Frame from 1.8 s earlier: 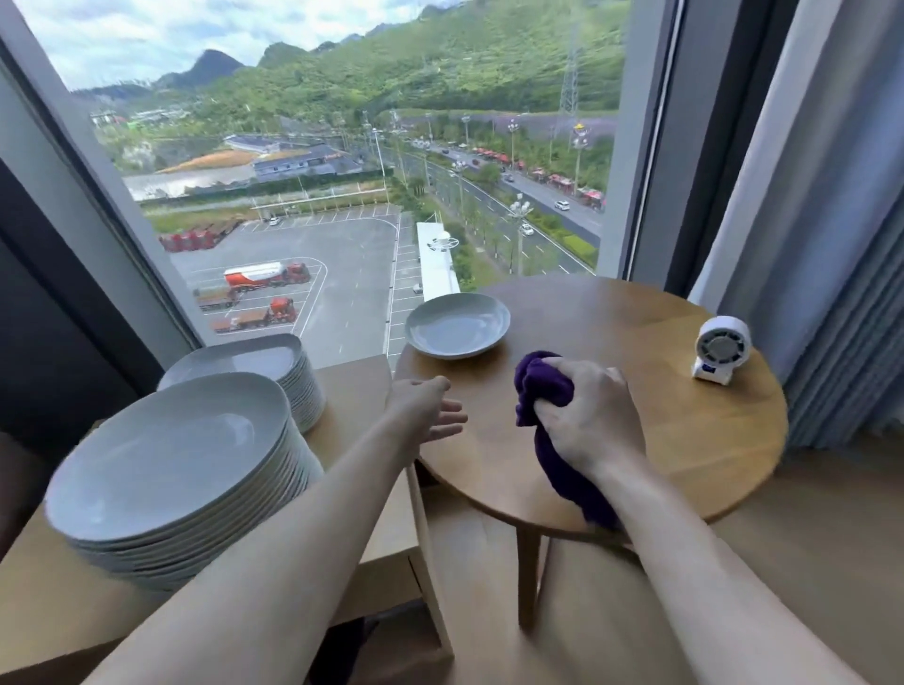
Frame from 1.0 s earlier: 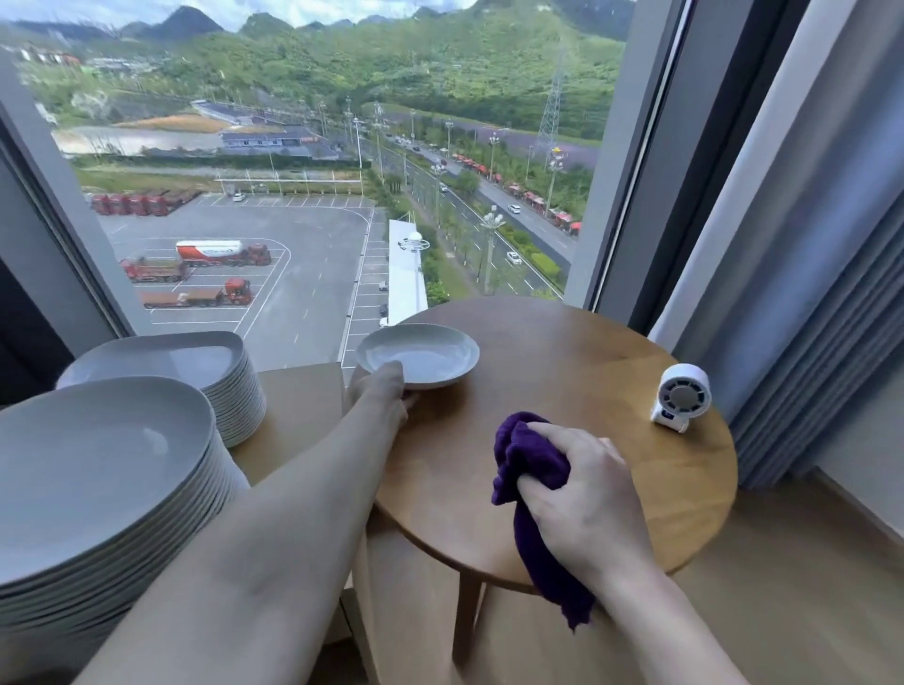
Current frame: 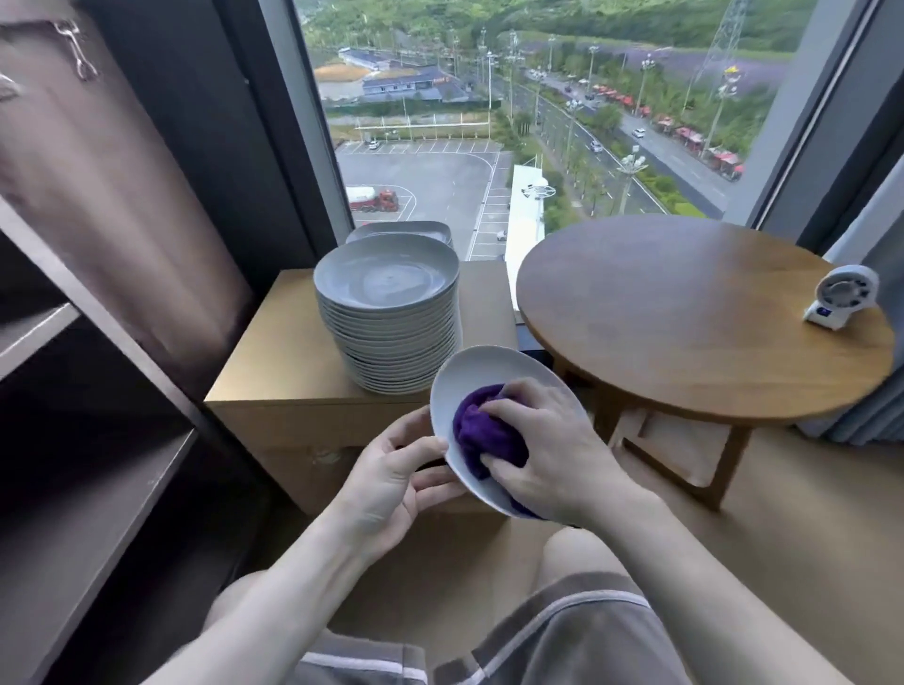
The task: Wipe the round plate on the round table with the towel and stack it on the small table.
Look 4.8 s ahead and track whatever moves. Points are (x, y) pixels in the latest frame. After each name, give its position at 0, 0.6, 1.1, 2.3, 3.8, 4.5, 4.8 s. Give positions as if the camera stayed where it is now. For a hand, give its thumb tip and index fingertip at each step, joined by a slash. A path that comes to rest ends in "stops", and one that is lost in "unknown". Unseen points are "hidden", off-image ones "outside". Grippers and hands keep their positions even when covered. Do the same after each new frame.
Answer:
purple towel: (487, 431) (426, 455) (478, 423) (486, 451) (425, 486) (479, 436) (469, 458)
round pale grey plate: (506, 428) (454, 474) (455, 491) (451, 474) (438, 456) (469, 498) (450, 482)
left hand: (453, 445)/(450, 409) (394, 483)/(403, 442) (393, 494)/(408, 450) (388, 475)/(392, 432) (380, 462)/(384, 427) (409, 496)/(411, 452) (394, 482)/(394, 442)
right hand: (482, 454)/(476, 404) (429, 496)/(401, 461) (479, 457)/(462, 411) (482, 465)/(473, 426) (430, 525)/(412, 482) (477, 457)/(474, 418) (462, 479)/(459, 439)

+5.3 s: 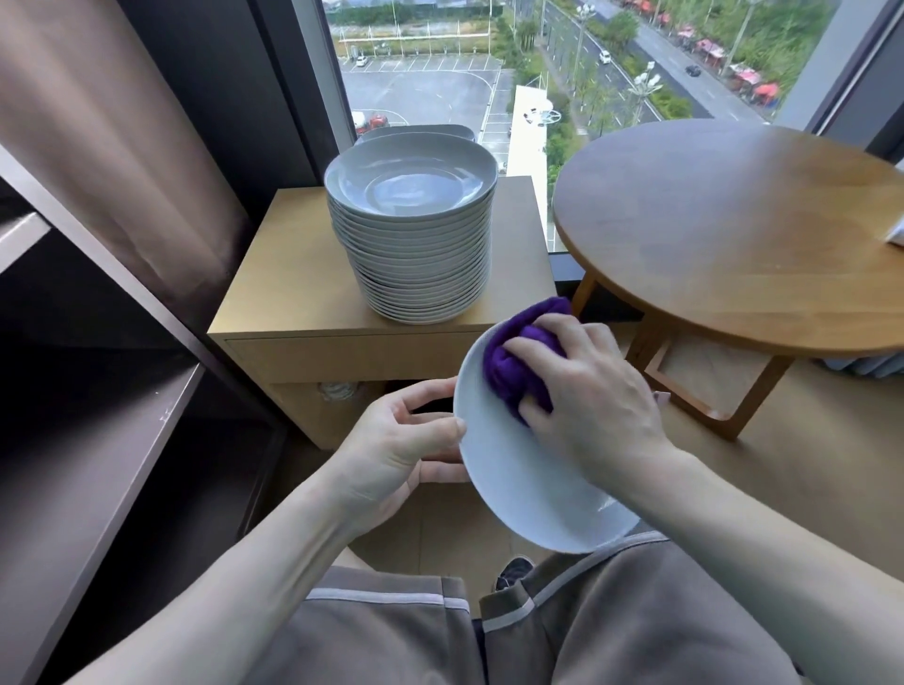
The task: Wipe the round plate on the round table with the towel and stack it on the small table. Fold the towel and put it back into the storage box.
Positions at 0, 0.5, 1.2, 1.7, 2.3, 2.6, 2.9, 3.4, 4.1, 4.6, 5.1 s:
purple towel: (520, 360) (497, 429) (545, 361) (553, 348) (573, 303) (574, 303) (567, 317) (563, 322) (557, 325) (530, 369) (475, 415)
round pale grey plate: (548, 435) (480, 366) (533, 418) (490, 391) (444, 269) (427, 190) (421, 153) (413, 160) (413, 168) stops
left hand: (471, 427)/(476, 389) (423, 387)/(410, 340) (465, 415)/(460, 372) (420, 408)/(405, 367) (382, 297)/(365, 278) (369, 220)/(366, 207) (379, 176)/(373, 165) (369, 178)/(370, 172) (367, 211)/(342, 209) (522, 346)/(513, 355) (465, 405)/(462, 400)
right hand: (524, 397)/(517, 351) (491, 450)/(478, 401) (538, 383)/(538, 333) (544, 370)/(546, 314) (560, 340)/(574, 276) (563, 337)/(576, 272) (557, 347)/(565, 282) (554, 345)/(560, 286) (547, 346)/(551, 287) (517, 374)/(508, 313) (511, 375)/(512, 318)

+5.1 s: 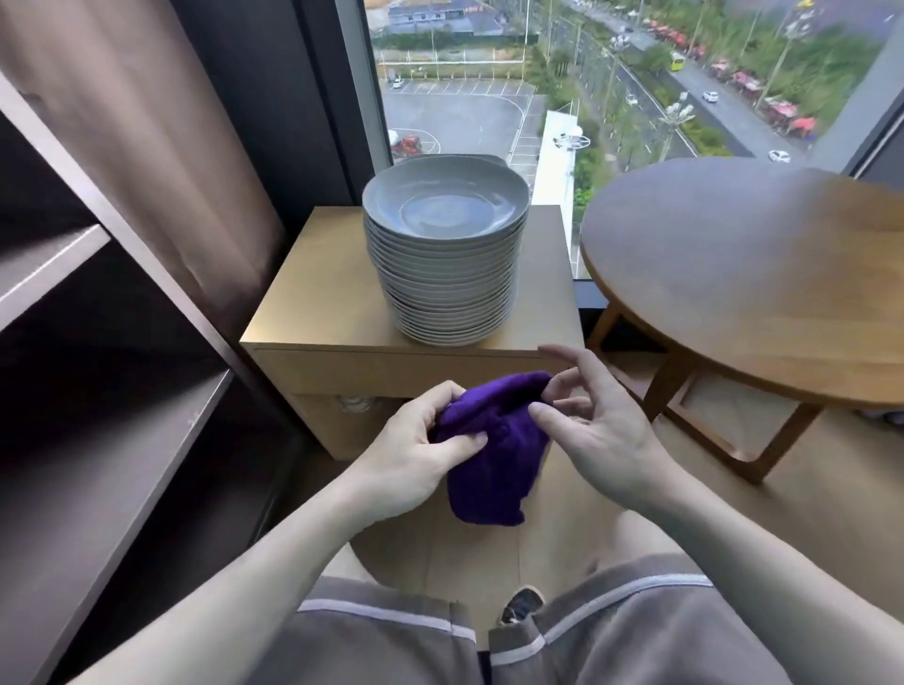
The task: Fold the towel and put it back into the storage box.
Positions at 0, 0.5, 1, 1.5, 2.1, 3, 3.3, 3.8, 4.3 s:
purple towel: (494, 445) (491, 443) (477, 427) (451, 396) (486, 408) (499, 473) (486, 435) (493, 433) (516, 450)
left hand: (485, 434)/(483, 430) (460, 424)/(446, 411) (408, 369)/(419, 359) (352, 324)/(355, 330) (432, 371)/(440, 372) (489, 416)/(500, 406) (455, 399)/(470, 400) (441, 388)/(452, 393) (454, 375)/(467, 378)
right hand: (532, 407)/(537, 351) (573, 387)/(557, 395) (556, 392)/(549, 395) (569, 396)/(572, 390) (562, 405)/(547, 366) (507, 430)/(524, 424) (544, 435)/(546, 427) (548, 413)/(552, 403) (567, 363)/(557, 374)

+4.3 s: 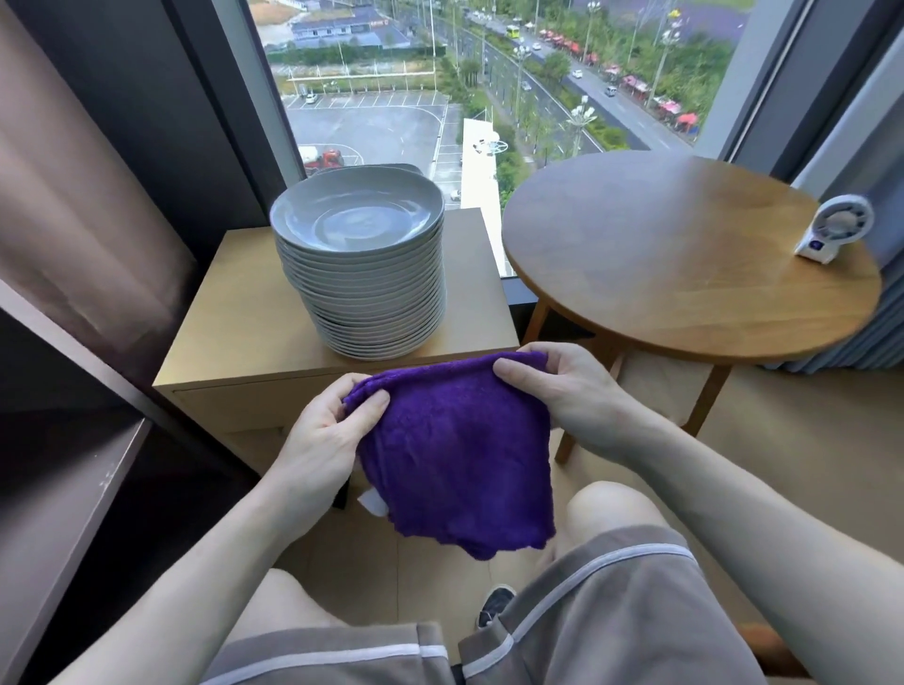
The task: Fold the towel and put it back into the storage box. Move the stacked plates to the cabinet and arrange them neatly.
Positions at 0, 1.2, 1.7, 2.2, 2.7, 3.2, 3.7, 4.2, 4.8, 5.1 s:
purple towel: (459, 452) (403, 222) outside hidden outside outside outside outside stops
small stack of round plates: hidden hidden hidden hidden hidden hidden hidden hidden (354, 195) (361, 220)
left hand: (387, 386)/(402, 387) (322, 218)/(341, 210) outside unknown
right hand: (496, 358)/(490, 370) (487, 213)/(465, 198) outside outside outside outside outside outside (414, 171)/(413, 158) (407, 191)/(410, 188)

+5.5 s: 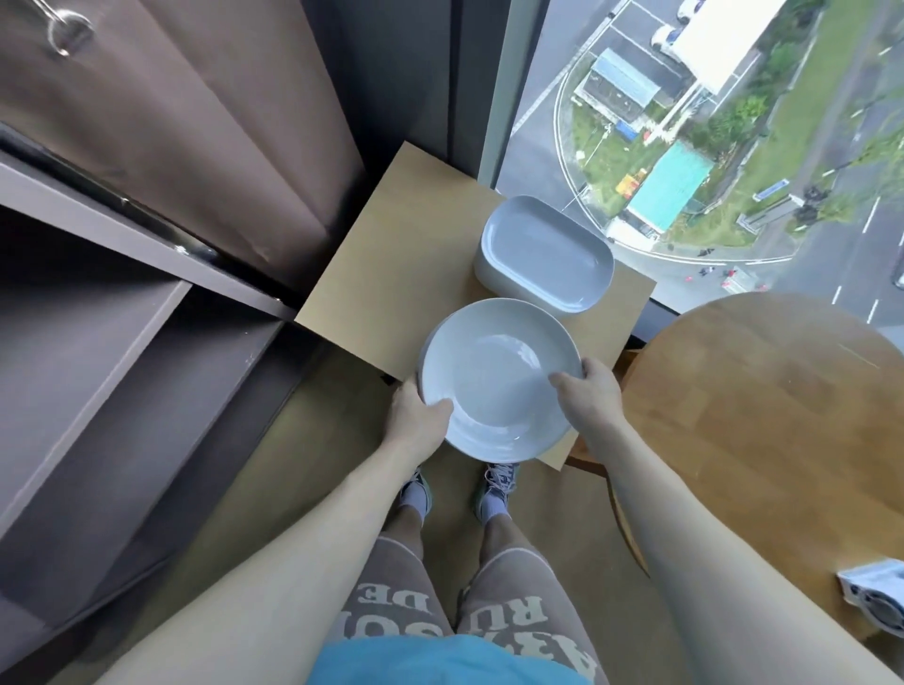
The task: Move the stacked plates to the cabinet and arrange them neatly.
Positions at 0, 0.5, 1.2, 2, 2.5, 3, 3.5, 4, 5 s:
round pale grey plate: (500, 379) (500, 378) (503, 381) (530, 384) (506, 393) (348, 471) (164, 503) (17, 370) outside
small stack of round plates: (499, 381) (501, 379) (504, 384) (530, 387) (506, 395) (350, 472) (170, 503) (28, 372) (13, 286)
left hand: (444, 400)/(433, 375) (457, 399)/(434, 378) (457, 407)/(439, 382) (446, 411)/(433, 379) (440, 443)/(420, 402) (302, 548)/(272, 516) (131, 590)/(92, 573) outside (45, 367)/outside
right hand: (557, 375)/(559, 372) (550, 366)/(563, 364) (549, 377)/(568, 363) (576, 394)/(568, 379) (556, 396)/(548, 377) (397, 440)/(388, 431) (222, 447)/(192, 408) (94, 318)/(75, 289) (36, 227)/(47, 184)

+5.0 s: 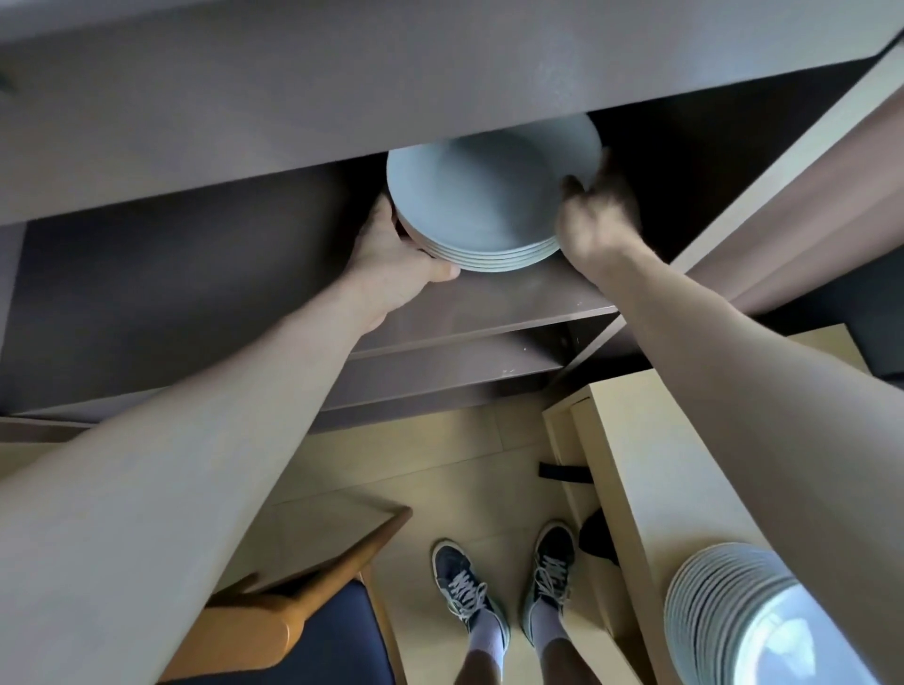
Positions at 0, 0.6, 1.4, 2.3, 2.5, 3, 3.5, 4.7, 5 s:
small stack of round plates: (794, 638) (794, 638) (752, 627) (799, 669) outside (638, 578) (322, 351) (263, 228) (263, 228)
left hand: (462, 279)/(408, 198) (621, 575)/(629, 531) (745, 683)/(735, 649) outside/(737, 657) outside/(737, 681) (545, 660)/(532, 611) (223, 421)/(234, 393) (215, 308)/(183, 288) (509, 511)/(520, 472)
right hand: (573, 174)/(602, 147) (770, 583)/(759, 524) outside outside outside (821, 631)/(826, 584) (430, 392)/(421, 308) (362, 299)/(382, 270) (627, 498)/(599, 468)

